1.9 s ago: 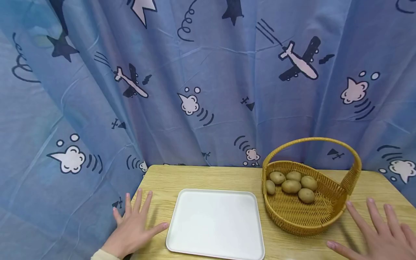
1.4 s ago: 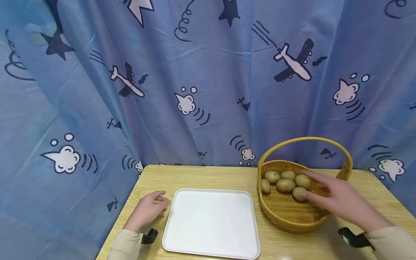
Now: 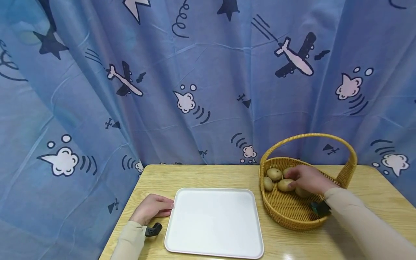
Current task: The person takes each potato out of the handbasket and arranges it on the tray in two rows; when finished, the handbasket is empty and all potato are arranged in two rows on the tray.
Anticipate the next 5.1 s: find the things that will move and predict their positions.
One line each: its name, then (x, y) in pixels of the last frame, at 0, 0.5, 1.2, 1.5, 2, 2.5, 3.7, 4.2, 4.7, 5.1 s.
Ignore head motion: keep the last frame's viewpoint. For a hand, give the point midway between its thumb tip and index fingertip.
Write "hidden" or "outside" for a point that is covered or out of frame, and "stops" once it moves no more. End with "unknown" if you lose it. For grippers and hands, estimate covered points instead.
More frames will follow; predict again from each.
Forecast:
yellow-brown potato: (287, 186) (283, 187) (265, 192) (231, 195) (196, 197) (194, 200) stops
right hand: (293, 181) (290, 183) (270, 191) (237, 193) (202, 197) (200, 199) (232, 206) (283, 177) (281, 169) (278, 172)

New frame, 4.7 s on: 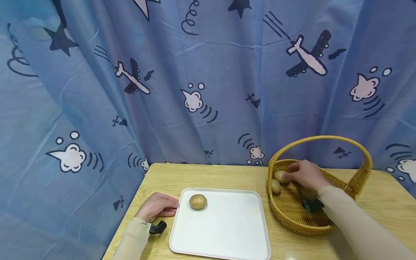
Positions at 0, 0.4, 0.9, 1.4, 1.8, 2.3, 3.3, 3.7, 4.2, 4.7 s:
yellow-brown potato: (282, 176) (282, 177) (283, 176) (288, 188) (261, 202) (224, 205) stops
right hand: (291, 172) (287, 175) (288, 174) (292, 186) (265, 201) (229, 202) (227, 204) (227, 204) (228, 203) (258, 208)

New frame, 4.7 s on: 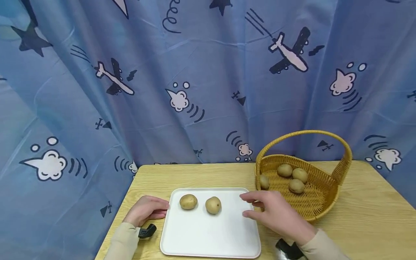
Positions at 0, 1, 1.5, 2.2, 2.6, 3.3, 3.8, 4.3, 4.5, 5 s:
yellow-brown potato: (264, 182) (264, 181) (264, 181) (269, 178) (266, 188) (236, 202) stops
right hand: (247, 204) (271, 179) (269, 180) (272, 177) (270, 186) (241, 200) (241, 201) (241, 200) (241, 201) (251, 200)

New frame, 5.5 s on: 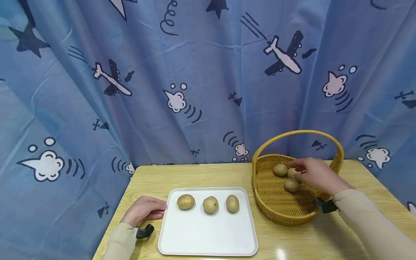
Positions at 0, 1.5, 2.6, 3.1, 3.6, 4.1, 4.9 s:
yellow-brown potato: (295, 174) (294, 175) (292, 172) (264, 194) (206, 211) (180, 223) (179, 227)
right hand: (295, 170) (301, 173) (296, 170) (271, 192) (213, 209) (186, 222) (184, 227)

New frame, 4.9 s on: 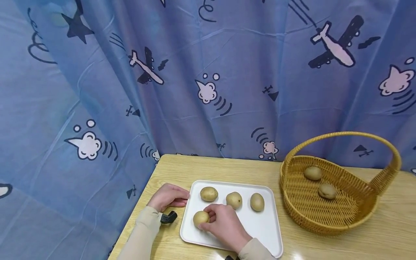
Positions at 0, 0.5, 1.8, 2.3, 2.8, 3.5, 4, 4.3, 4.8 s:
yellow-brown potato: (328, 191) (328, 191) (328, 191) (328, 191) (327, 191) (304, 194) (243, 211) (232, 218) (230, 222)
right hand: (208, 220) (213, 221) (338, 188) (335, 190) (332, 191) (308, 194) (249, 211) (237, 217) (236, 223)

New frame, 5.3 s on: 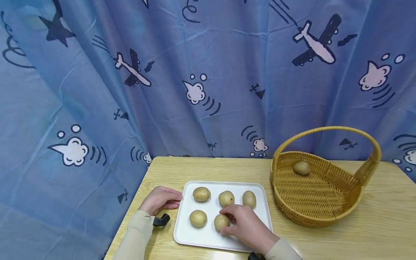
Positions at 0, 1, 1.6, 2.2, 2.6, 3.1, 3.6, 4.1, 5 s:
yellow-brown potato: (302, 168) (302, 168) (302, 168) (302, 169) (302, 169) (302, 169) (302, 172) (298, 179) (252, 219)
right hand: (227, 223) (231, 221) (299, 180) (315, 169) (314, 167) (311, 169) (309, 171) (306, 179) (259, 219)

